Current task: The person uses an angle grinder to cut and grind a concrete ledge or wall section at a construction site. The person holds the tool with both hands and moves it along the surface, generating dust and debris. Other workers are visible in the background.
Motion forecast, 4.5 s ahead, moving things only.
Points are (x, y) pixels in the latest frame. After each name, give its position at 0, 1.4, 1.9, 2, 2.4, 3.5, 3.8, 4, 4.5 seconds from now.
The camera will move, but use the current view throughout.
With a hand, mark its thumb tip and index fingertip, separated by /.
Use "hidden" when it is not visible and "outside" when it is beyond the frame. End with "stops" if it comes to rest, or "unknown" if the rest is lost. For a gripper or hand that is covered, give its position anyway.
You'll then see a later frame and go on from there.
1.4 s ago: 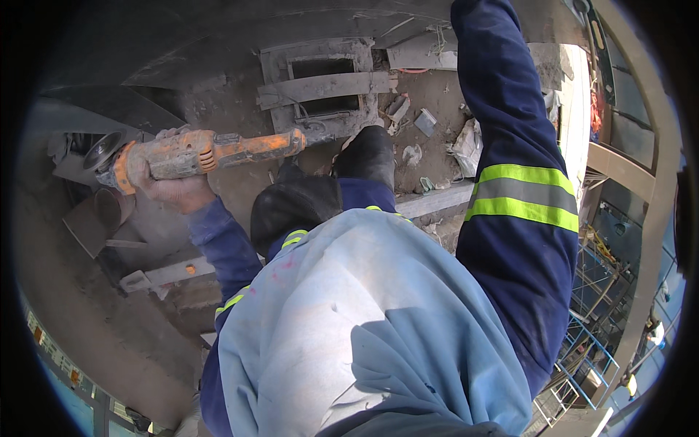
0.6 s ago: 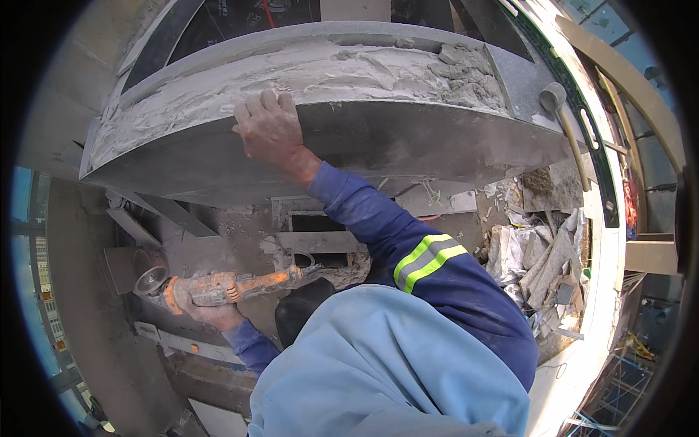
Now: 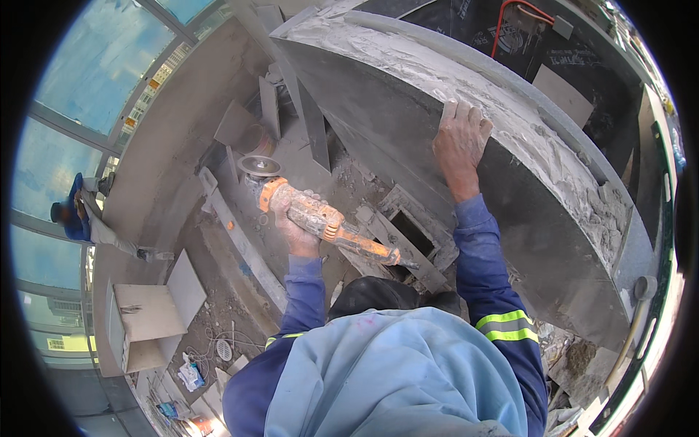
orange angle grinder: (311, 216) (247, 316) (264, 281) (273, 270) (291, 238) (357, 88) (360, 92) (365, 95) (369, 97)
left hand: (282, 202)/(293, 189) (208, 322)/(211, 294) (229, 276)/(237, 255) (239, 265)/(247, 244) (264, 224)/(276, 209) (341, 66)/(342, 65) (343, 71)/(346, 70) (348, 74)/(350, 73) (351, 77)/(356, 76)
right hand: (449, 122)/(450, 110) (312, 228)/(315, 238) (333, 207)/(330, 203) (349, 110)/(339, 101) (363, 58)/(360, 57) (396, 131)/(403, 116) (398, 133)/(404, 118) (400, 136)/(408, 121) (404, 137)/(411, 122)

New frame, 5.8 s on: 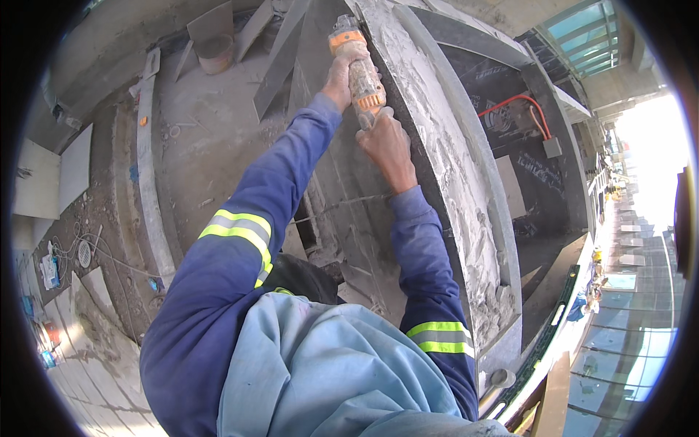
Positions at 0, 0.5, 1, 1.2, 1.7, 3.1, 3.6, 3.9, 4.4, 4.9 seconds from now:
right hand: (366, 131)/(381, 123) (367, 134)/(381, 126) (365, 136)/(381, 127) (367, 138)/(382, 130) (366, 139)/(382, 131) (369, 148)/(383, 138) stops

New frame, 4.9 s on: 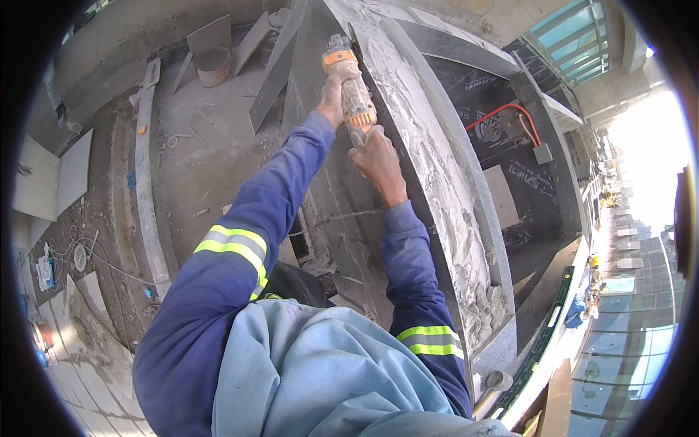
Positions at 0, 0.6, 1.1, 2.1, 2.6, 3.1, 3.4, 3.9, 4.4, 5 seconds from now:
orange angle grinder: (356, 98) (356, 100) (356, 102) (357, 105) (360, 107) (357, 110) (359, 111) stops
left hand: (355, 73)/(356, 76) (356, 76)/(357, 78) (357, 77)/(357, 80) (359, 80)/(358, 83) (358, 83)/(361, 85) (356, 84)/(358, 85) (356, 85)/(361, 89) (358, 87)/(362, 89) stops

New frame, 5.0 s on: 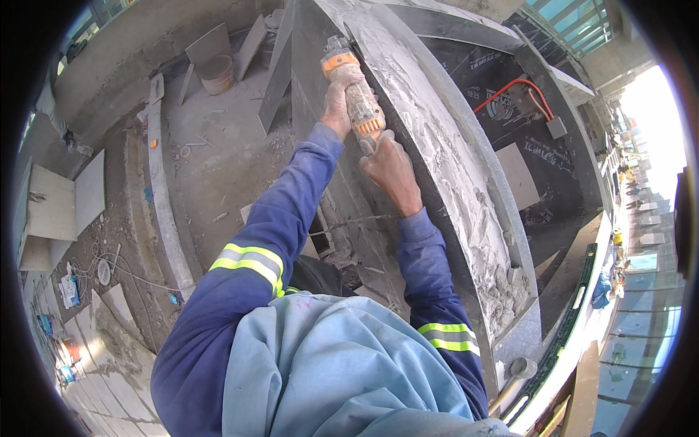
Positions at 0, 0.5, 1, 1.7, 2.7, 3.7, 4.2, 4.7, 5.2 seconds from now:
left hand: (356, 78)/(360, 80) (357, 78)/(362, 82) (360, 79)/(362, 82) (359, 81)/(362, 84) (358, 82)/(364, 84) (361, 86)/(365, 87) stops
right hand: (371, 157)/(383, 147) (371, 158)/(384, 148) (371, 158)/(384, 148) (372, 162)/(385, 151) (373, 162)/(387, 152) (376, 164)/(387, 154) (375, 169)/(389, 158) stops

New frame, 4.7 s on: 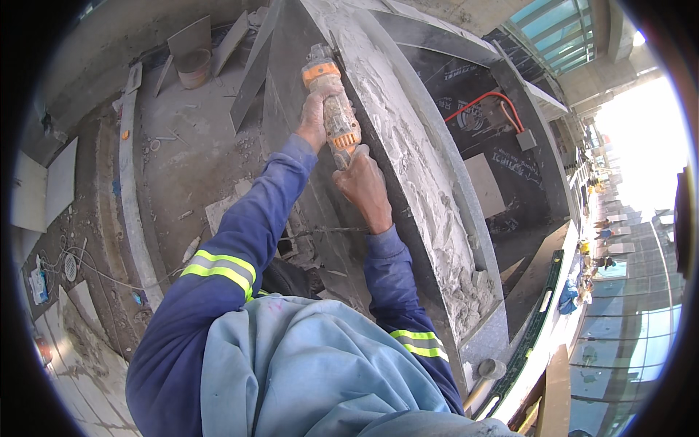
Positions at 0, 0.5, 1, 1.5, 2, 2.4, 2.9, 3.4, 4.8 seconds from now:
right hand: (343, 171)/(357, 162) (343, 174)/(358, 163) (344, 176)/(358, 166) (347, 179)/(359, 168) (345, 181)/(359, 171) (346, 178)/(359, 167) (346, 175)/(359, 166) (349, 174)/(359, 165) (349, 184)/(362, 173)

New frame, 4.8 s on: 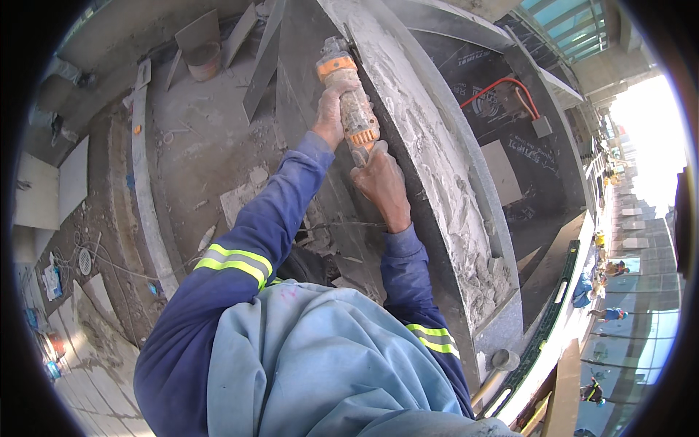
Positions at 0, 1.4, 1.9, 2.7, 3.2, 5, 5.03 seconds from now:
orange angle grinder: (354, 109) (356, 115) (357, 115) (356, 119) (356, 119) (359, 129) (359, 127)
left hand: (352, 84)/(357, 87) (355, 90)/(360, 92) (355, 91)/(361, 93) (354, 94)/(361, 98) (356, 95)/(361, 97) (358, 103)/(364, 107) (358, 103)/(364, 106)
right hand: (362, 168)/(376, 157) (364, 174)/(377, 163) (365, 175)/(378, 164) (363, 178)/(378, 167) (365, 180)/(380, 170) (366, 191)/(382, 179) (366, 190)/(382, 179)

